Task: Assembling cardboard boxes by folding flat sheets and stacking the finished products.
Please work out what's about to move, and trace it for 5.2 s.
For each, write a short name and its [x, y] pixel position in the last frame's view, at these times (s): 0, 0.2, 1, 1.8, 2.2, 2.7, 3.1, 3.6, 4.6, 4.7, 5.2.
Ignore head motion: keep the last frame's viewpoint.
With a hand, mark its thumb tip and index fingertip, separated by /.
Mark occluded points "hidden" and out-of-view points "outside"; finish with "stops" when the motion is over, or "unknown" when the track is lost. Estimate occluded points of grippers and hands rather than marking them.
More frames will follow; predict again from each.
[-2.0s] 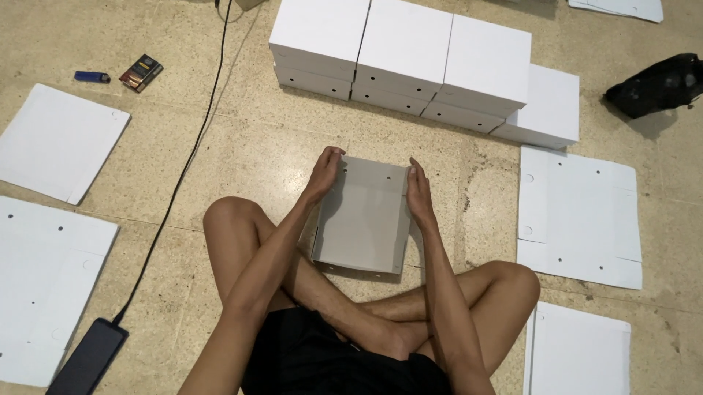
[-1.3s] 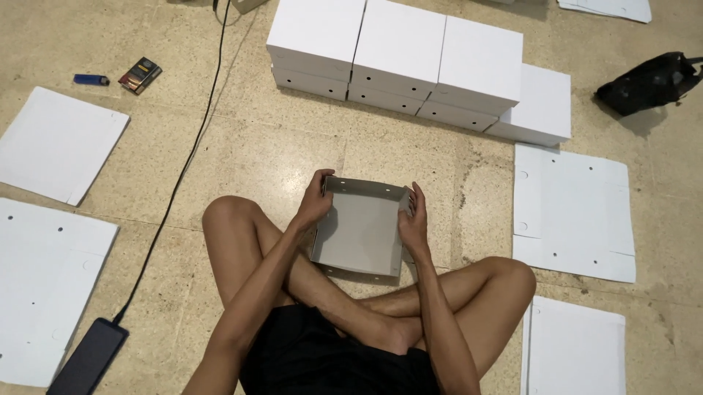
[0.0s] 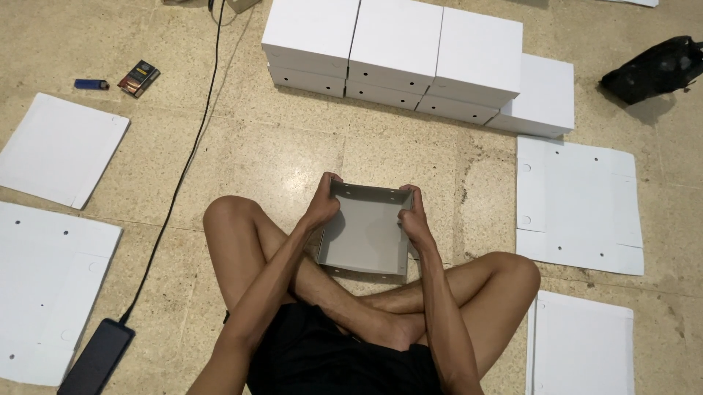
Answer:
left hand: [332, 203]/[341, 183] [332, 204]/[342, 182] [336, 202]/[339, 182] [332, 202]/[335, 178] [386, 212]/[389, 204] [407, 201]/[406, 201] [409, 205]/[406, 200] [409, 206]/[405, 198] [403, 208]/[406, 198] stops
right hand: [401, 216]/[400, 189] [402, 217]/[401, 190] [402, 218]/[400, 191] [406, 221]/[400, 188] [405, 219]/[400, 188] [426, 188]/[403, 177] [426, 189]/[412, 177] [414, 204]/[409, 198] [418, 206]/[410, 210] stops

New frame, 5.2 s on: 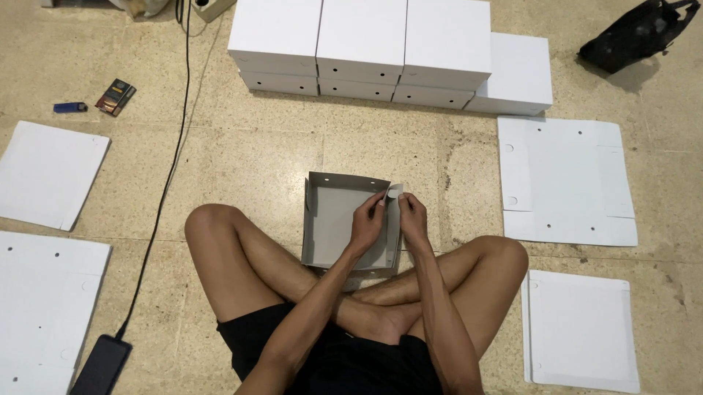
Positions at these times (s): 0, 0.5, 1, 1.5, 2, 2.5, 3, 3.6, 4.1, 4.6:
open cardboard box with gray interior: [349, 223] [349, 225] [349, 223] [347, 221] [351, 222] [354, 195] [345, 204] [351, 207] stops
left hand: [382, 202]/[388, 191] [387, 207]/[390, 190] [382, 207]/[385, 193] [379, 205]/[384, 192] [395, 258]/[390, 226] [335, 247]/[352, 236] [315, 223]/[298, 207] [313, 209]/[308, 196] [314, 236]/[306, 240] [312, 236]/[303, 244]
right hand: [400, 195]/[391, 200] [398, 195]/[389, 201] [388, 193]/[389, 196] [391, 195]/[388, 202] [396, 181]/[395, 177] [402, 224]/[415, 206] [398, 219]/[417, 200] [395, 219]/[395, 218] [395, 230]/[394, 242] [392, 234]/[393, 246]

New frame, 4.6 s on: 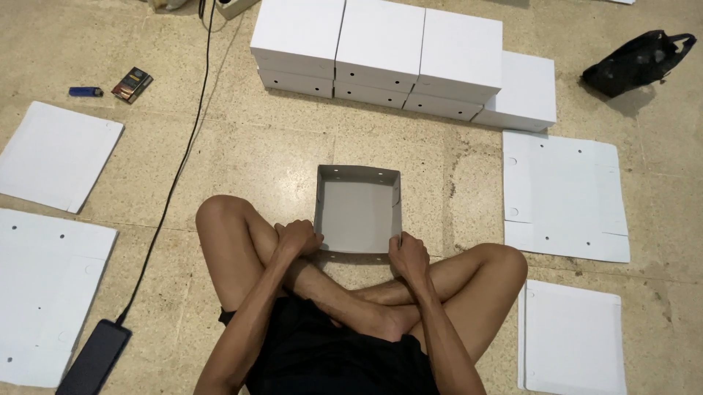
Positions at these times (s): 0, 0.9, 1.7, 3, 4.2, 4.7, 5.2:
open cardboard box with gray interior: [358, 212] [358, 212] [358, 208] [349, 200] [348, 199] [348, 200] [356, 207]
left hand: [318, 235]/[308, 242] [318, 237]/[307, 241] [332, 216]/[322, 204] [375, 241]/[381, 234] [378, 244]/[382, 233] [376, 248]/[378, 234] [319, 220]/[304, 212]
right hand: [398, 237]/[397, 250] [396, 237]/[397, 240] [398, 231]/[400, 231] [390, 232]/[387, 243] [386, 233]/[386, 241] [382, 234]/[383, 245] [389, 244]/[393, 256]

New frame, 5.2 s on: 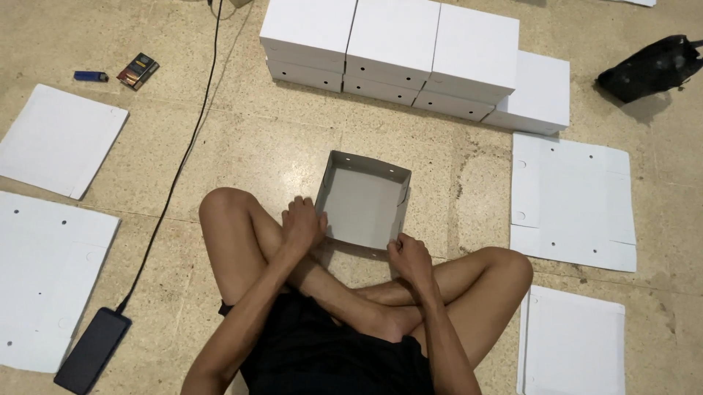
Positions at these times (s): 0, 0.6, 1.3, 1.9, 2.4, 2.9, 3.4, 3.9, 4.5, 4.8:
left hand: [324, 216]/[309, 206] [321, 234]/[309, 238] stops

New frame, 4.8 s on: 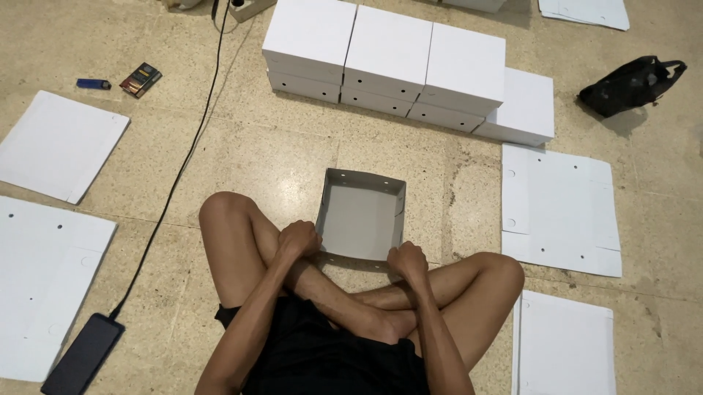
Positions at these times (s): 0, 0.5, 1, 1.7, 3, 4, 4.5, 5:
open cardboard box with gray interior: [360, 217] [366, 209] [371, 191] [370, 191] [365, 191] [363, 200] [369, 197] [370, 196]
left hand: [316, 237]/[307, 241] [322, 221]/[313, 229] [326, 224]/[321, 204] [329, 222]/[324, 208] [321, 210]/[316, 223] [320, 214]/[316, 200] [328, 235]/[326, 214] [331, 227]/[333, 228]
right hand: [395, 251]/[400, 260] [400, 237]/[398, 262] [394, 242]/[405, 221] [392, 235]/[400, 221] [384, 249]/[385, 243] [389, 246]/[410, 223] [392, 241]/[401, 219] [390, 243]/[387, 236]

